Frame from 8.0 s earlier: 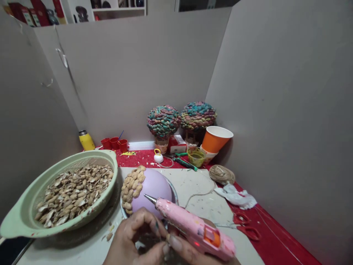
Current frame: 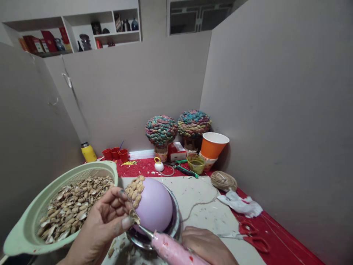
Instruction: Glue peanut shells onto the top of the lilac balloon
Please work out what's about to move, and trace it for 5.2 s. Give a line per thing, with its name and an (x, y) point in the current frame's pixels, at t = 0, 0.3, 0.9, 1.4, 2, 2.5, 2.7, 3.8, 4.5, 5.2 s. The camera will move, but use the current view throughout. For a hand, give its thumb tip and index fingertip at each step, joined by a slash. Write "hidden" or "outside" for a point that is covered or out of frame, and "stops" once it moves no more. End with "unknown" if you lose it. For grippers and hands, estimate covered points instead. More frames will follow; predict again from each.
pink hot glue gun: (176, 252) (177, 252) (177, 250) (176, 251) (176, 250) (183, 245) (183, 240) (181, 216) (181, 216) hidden
peanut shell half: (135, 217) (139, 221) (139, 220) (137, 217) (135, 215) (132, 215) (113, 206) (136, 196) (139, 199) (140, 199)
left hand: (132, 218)/(125, 200) (139, 222)/(130, 206) (139, 222)/(130, 206) (137, 217)/(127, 202) (135, 213)/(122, 199) (130, 213)/(120, 196) (111, 207)/(102, 191) (136, 195)/(135, 200) (135, 196)/(139, 201) (135, 196)/(141, 194)

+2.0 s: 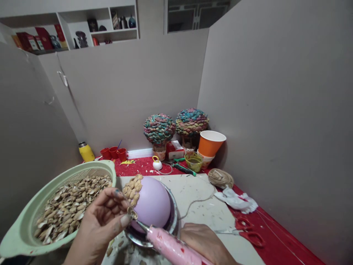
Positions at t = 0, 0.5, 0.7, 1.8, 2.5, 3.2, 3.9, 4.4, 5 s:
pink hot glue gun: (174, 248) (181, 243) (181, 238) (183, 220) stops
lilac balloon partly covered with shells: (149, 202) (149, 202) (149, 202) (148, 205) (149, 205) (148, 205) (142, 213) (145, 212) (148, 212)
peanut shell half: (132, 214) (129, 214) (110, 206) (134, 195) (137, 198) (137, 198) (134, 207) (138, 208) (141, 205)
left hand: (132, 213)/(120, 199) (127, 213)/(118, 196) (109, 207)/(99, 191) (134, 194)/(133, 199) (132, 195)/(137, 200) (133, 195)/(139, 193) (125, 198)/(125, 185) (132, 194)/(135, 182) (138, 194)/(136, 182)
right hand: (177, 255)/outside (176, 247)/(192, 258) unknown

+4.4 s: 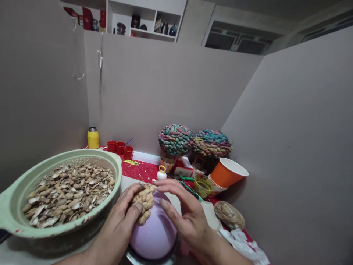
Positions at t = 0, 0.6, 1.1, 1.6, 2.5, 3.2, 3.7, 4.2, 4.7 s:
lilac balloon partly covered with shells: (153, 227) (155, 226) (155, 225) (156, 226) (151, 225) (148, 230) (145, 231) (148, 231) (151, 227)
peanut shell half: (144, 217) (148, 215) (148, 214) (148, 215) (147, 215) (144, 221) (141, 224) (142, 225) (141, 220)
left hand: (141, 199)/(143, 186) (148, 202)/(145, 186) (148, 199)/(145, 186) (149, 201)/(147, 186) (138, 204)/(138, 187) (136, 213)/(142, 191) (137, 218)/(142, 193) (139, 220)/(143, 193) (134, 213)/(139, 192)
right hand: (162, 202)/(156, 192) (153, 202)/(146, 184) (153, 202)/(146, 186) (153, 202)/(146, 185) (154, 199)/(147, 185) (147, 215)/(140, 219) (145, 219)/(141, 224) (148, 221)/(142, 226) (159, 212)/(151, 187)

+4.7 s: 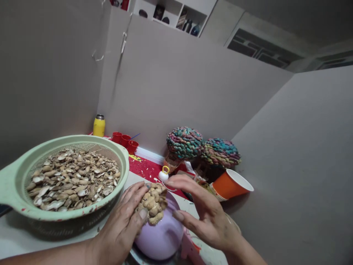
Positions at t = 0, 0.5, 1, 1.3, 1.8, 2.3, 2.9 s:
lilac balloon partly covered with shells: (158, 226) (160, 223) (164, 229) (166, 231) (168, 237) (170, 237) (167, 230)
left hand: (143, 208)/(145, 188) (129, 196)/(133, 167) unknown
right hand: (174, 213)/(169, 187) (158, 231)/(167, 182) (157, 229)/(168, 182) (156, 227)/(167, 181) (157, 235)/(168, 186) (157, 239)/(166, 189) (155, 241)/(165, 193)

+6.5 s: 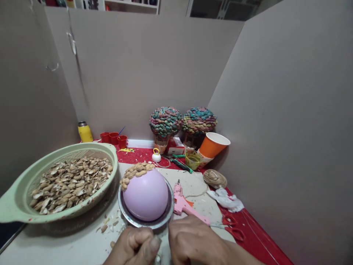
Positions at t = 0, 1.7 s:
small pale peanut shell piece: (158, 258) (159, 236)
left hand: (160, 240)/(142, 260) (157, 237)/(153, 264)
right hand: outside (172, 258)/(171, 249)

